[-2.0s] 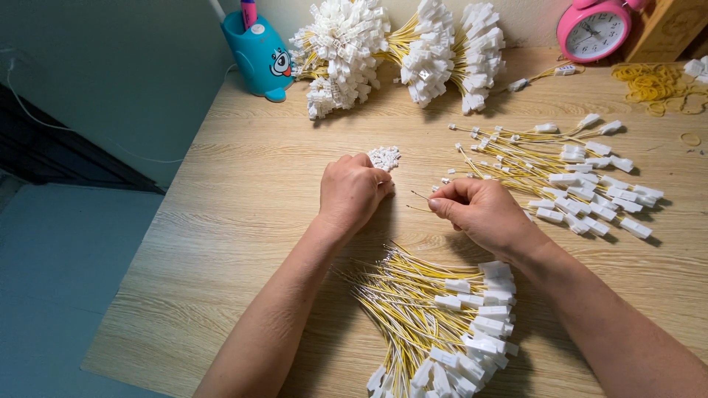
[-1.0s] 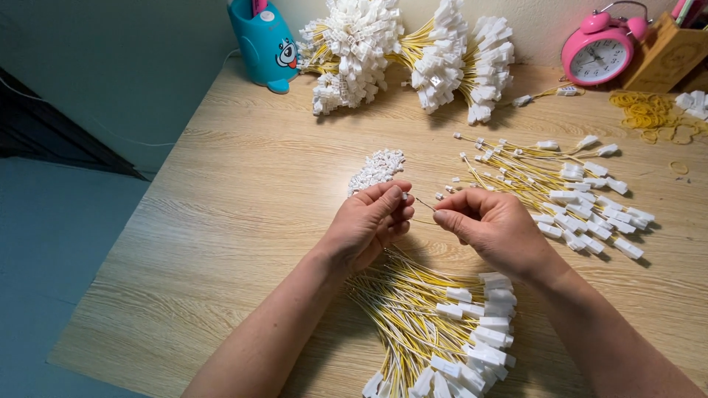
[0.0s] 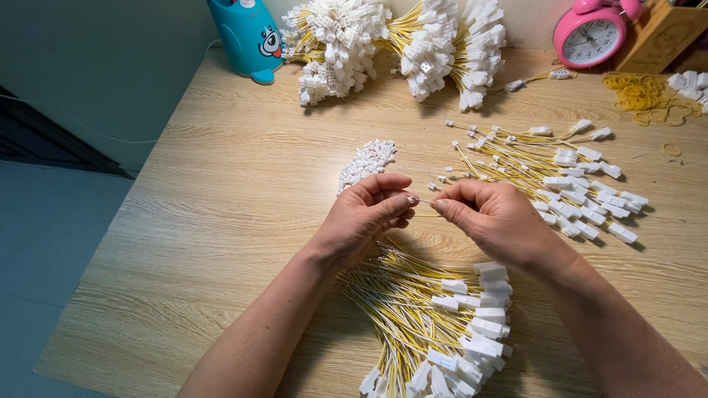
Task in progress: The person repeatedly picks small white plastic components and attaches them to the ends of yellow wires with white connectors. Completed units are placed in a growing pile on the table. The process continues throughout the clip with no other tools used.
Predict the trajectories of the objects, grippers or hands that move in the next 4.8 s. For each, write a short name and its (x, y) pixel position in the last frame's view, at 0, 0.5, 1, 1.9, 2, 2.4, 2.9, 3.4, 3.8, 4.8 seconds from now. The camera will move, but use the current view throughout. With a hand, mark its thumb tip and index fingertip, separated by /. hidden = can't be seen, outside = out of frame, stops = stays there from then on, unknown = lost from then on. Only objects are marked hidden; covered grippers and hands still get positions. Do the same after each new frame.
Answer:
left hand: (407, 198)/(409, 182) (414, 207)/(414, 185) (417, 210)/(414, 186) (405, 200)/(410, 183) (405, 200)/(410, 184) (408, 203)/(412, 186) (409, 205)/(413, 187) (411, 206)/(415, 188) (415, 210)/(416, 190) (419, 205)/(417, 182)
right hand: (440, 204)/(433, 209) (446, 206)/(440, 215) (443, 210)/(438, 216) (435, 215)/(436, 217) (438, 211)/(439, 215) (442, 207)/(447, 214) (446, 209)/(451, 216) (444, 211)/(449, 218) (440, 208)/(447, 215) (438, 204)/(443, 207)

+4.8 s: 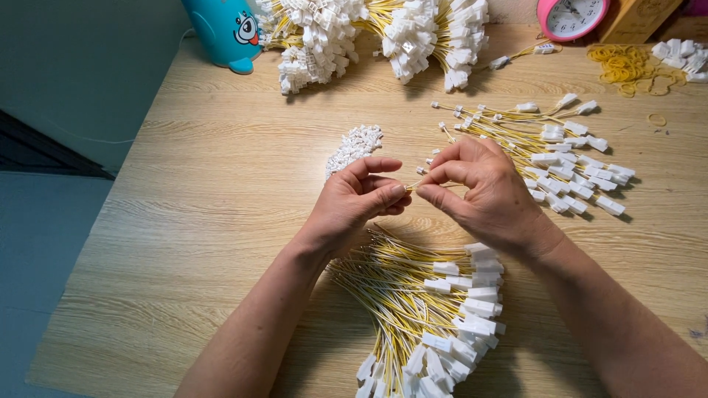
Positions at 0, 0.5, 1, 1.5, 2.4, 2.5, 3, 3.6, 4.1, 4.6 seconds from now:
yellow and white wire pair with white connector: (425, 185) (463, 180) (463, 180) hidden hidden hidden hidden hidden hidden hidden
small white plastic housing: (404, 189) (414, 162) (414, 162) hidden hidden hidden hidden hidden hidden hidden
yellow and white wire pair with white connector: hidden hidden hidden (440, 235) (442, 154) (424, 171) (411, 177) (407, 176) (418, 179) (420, 182)
left hand: (401, 189)/(398, 165) (424, 212)/(429, 205) (434, 245)/(426, 231) (434, 247)/(428, 229) (416, 182)/(410, 158) (432, 186)/(432, 171) (383, 150)/(381, 157) (401, 166)/(400, 171) (358, 166)/(360, 154) (380, 165)/(378, 165)
right hand: (419, 186)/(424, 189) (463, 206)/(462, 209) (483, 223)/(473, 221) (466, 225)/(459, 226) (481, 185)/(473, 183) (449, 191)/(444, 189) (451, 203)/(447, 204) (408, 178)/(408, 183) (422, 185)/(423, 187) (421, 187)/(422, 189)

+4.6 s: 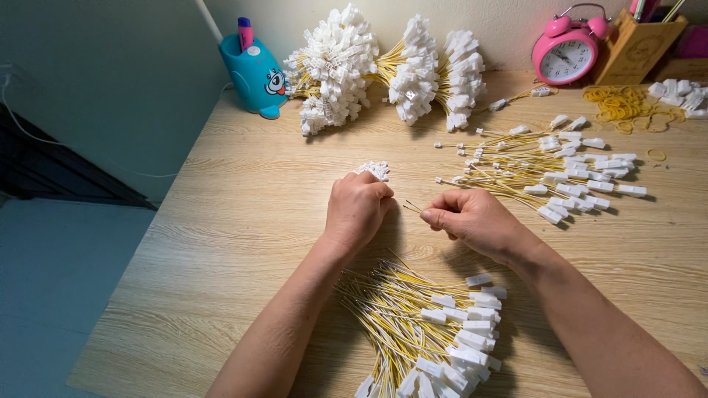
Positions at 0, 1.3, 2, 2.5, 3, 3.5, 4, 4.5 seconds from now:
yellow and white wire pair with white connector: (424, 212) (425, 209) (422, 215) (426, 217) (430, 219) (432, 220) stops
small white plastic housing: hidden hidden (396, 200) (406, 207) (410, 210) (410, 211) (413, 214) (416, 217)
left hand: (390, 197)/(388, 198) (416, 215)/(416, 215) (391, 201)/(399, 192) (398, 205)/(407, 201) (403, 208)/(410, 206) (404, 209)/(412, 208) (406, 211)/(414, 212) (410, 216)/(414, 214)
right hand: (424, 217)/(425, 219) (429, 202)/(429, 205) (425, 202)/(422, 212) (428, 206)/(428, 218) (434, 209)/(436, 222) (435, 209)/(440, 225) (436, 216)/(445, 227) (435, 217)/(441, 227)

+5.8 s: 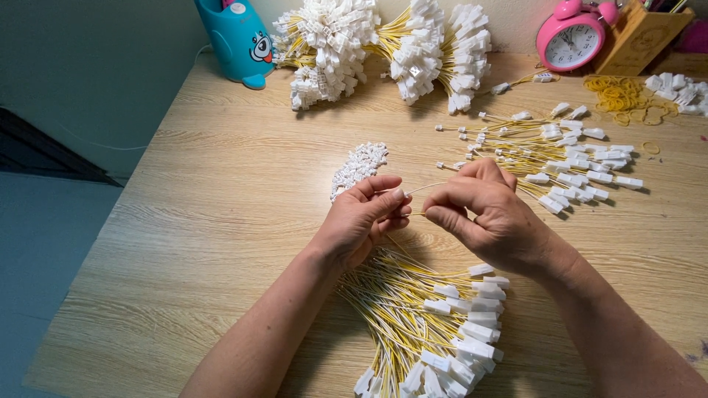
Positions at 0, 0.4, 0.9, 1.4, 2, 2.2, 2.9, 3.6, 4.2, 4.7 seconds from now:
small white plastic housing: (406, 195) (414, 202) (414, 203) (415, 206) (418, 207) (415, 201) hidden hidden hidden hidden
yellow and white wire pair with white connector: hidden hidden hidden hidden hidden hidden (451, 261) (443, 205) (467, 173) (417, 185)
left hand: (398, 191)/(398, 182) (405, 200)/(406, 185) (404, 201)/(406, 185) (406, 204)/(407, 187) (410, 205)/(410, 189) (408, 199)/(406, 183) (445, 245)/(440, 227) (403, 175)/(405, 159) (433, 203)/(432, 179) (428, 186)/(427, 179)
right hand: (424, 213)/(419, 214) (437, 198)/(448, 207) (437, 201)/(447, 208) (436, 204)/(445, 208) (432, 205)/(440, 208) (435, 199)/(440, 201) (480, 272)/(472, 260) (499, 194)/(487, 206) (521, 155)/(493, 156) (464, 182)/(442, 188)

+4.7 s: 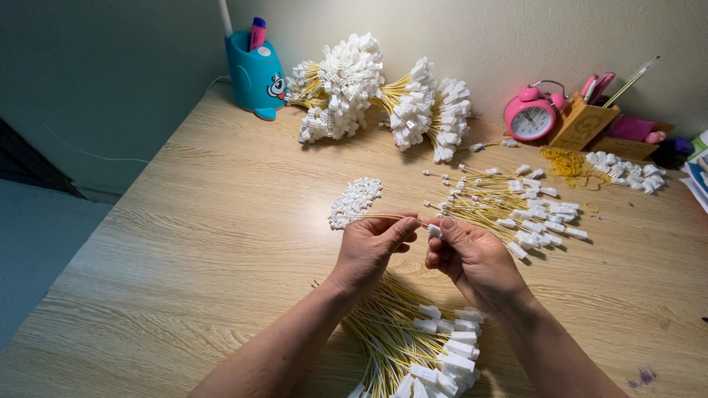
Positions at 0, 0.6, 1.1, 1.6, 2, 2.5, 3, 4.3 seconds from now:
yellow and white wire pair with white connector: (407, 219) (423, 226) (402, 227) (413, 229) (415, 234) stops
left hand: (417, 220)/(416, 215) (389, 206)/(393, 211) (400, 220)/(400, 225) (407, 230)/(403, 229) (342, 198)/(351, 187) (364, 221)/(362, 219) (350, 207)/(354, 203) (389, 223)/(390, 219)
right hand: (446, 220)/(428, 224) (475, 228)/(464, 241) (403, 226)/(399, 230) (418, 225)/(418, 232) (417, 231)/(421, 236) (417, 237)/(417, 241) (415, 236)/(415, 240) (421, 234)/(420, 233)

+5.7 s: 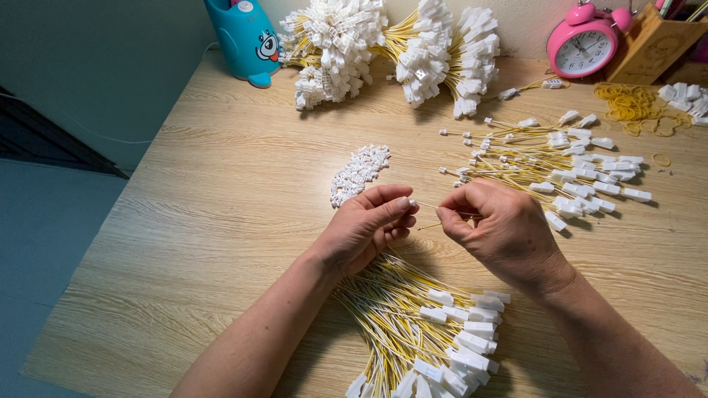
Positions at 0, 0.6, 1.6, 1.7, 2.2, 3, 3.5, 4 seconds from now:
right hand: (442, 207)/(444, 209) (439, 210)/(439, 211) (436, 213)/(440, 220) (438, 213)/(434, 212) (433, 225)/(431, 223) (441, 211)/(446, 216) stops

